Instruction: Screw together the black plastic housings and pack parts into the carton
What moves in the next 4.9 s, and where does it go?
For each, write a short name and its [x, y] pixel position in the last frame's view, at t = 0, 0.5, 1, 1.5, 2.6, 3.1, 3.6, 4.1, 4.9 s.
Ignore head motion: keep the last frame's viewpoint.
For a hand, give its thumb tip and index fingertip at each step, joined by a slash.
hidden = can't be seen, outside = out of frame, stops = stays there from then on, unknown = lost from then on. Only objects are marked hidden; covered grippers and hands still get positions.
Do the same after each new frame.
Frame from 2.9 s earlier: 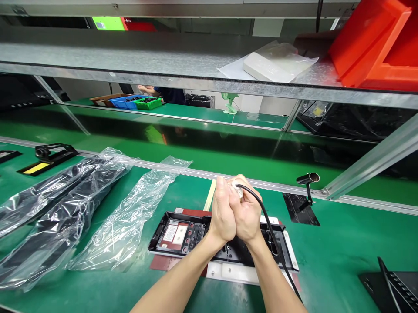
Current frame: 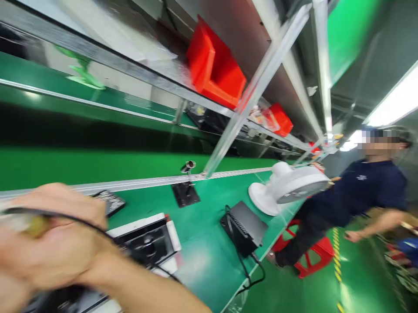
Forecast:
yellow-handled corded soldering iron: hidden [39, 212] [28, 222] outside outside outside outside outside outside

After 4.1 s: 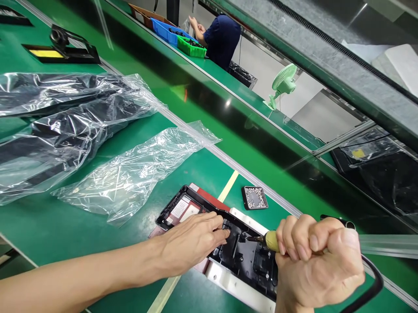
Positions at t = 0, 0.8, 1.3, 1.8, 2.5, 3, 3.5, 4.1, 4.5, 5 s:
right hand: [331, 225]/[319, 251] [323, 233]/[318, 251] [322, 234]/[315, 250] [318, 235]/[315, 250] [317, 234]/[315, 252] [318, 235]/[315, 252] [317, 232]/[315, 253] [320, 235]/[317, 256] stops

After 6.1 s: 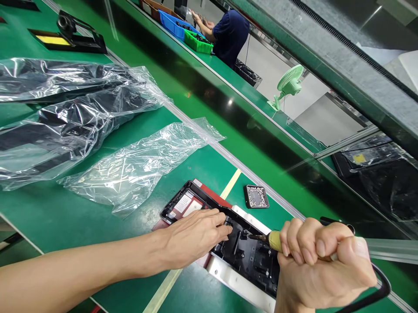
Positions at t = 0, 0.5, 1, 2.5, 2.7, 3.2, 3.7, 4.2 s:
right hand: [326, 238]/[326, 259] [326, 240]/[325, 257] [323, 239]/[324, 255] [324, 232]/[320, 248] [326, 231]/[320, 249] [325, 236]/[321, 251] [326, 231]/[321, 250] [325, 224]/[320, 249]

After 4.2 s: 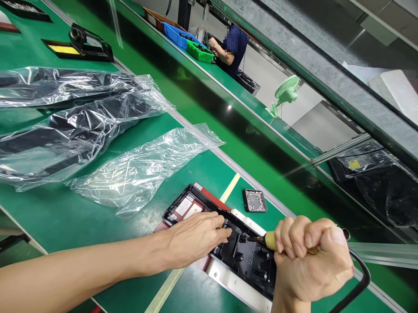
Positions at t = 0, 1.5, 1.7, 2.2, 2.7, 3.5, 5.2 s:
yellow-handled corded soldering iron: [277, 242] [290, 248] [284, 245] [276, 240] [275, 241] [276, 242] hidden
right hand: [317, 225]/[312, 248] [349, 252]/[345, 274] [340, 247]/[336, 267] [336, 236]/[323, 256] [353, 248]/[321, 257] [346, 240]/[321, 257] unknown

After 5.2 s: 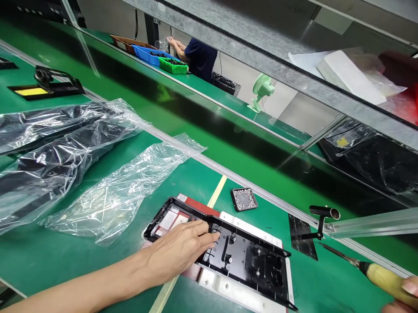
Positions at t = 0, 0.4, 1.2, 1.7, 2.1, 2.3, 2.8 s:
yellow-handled corded soldering iron: hidden outside [376, 228] [362, 224] stops
long black plastic housing: [217, 248] [217, 248] [217, 248] [217, 248] [217, 248] [217, 248] [227, 257]
left hand: [214, 242]/[217, 241] [197, 241]/[220, 242] [210, 243]/[222, 237] [209, 243]/[222, 237] [209, 244]/[222, 237] [210, 244]/[223, 237] [214, 249]/[223, 247]

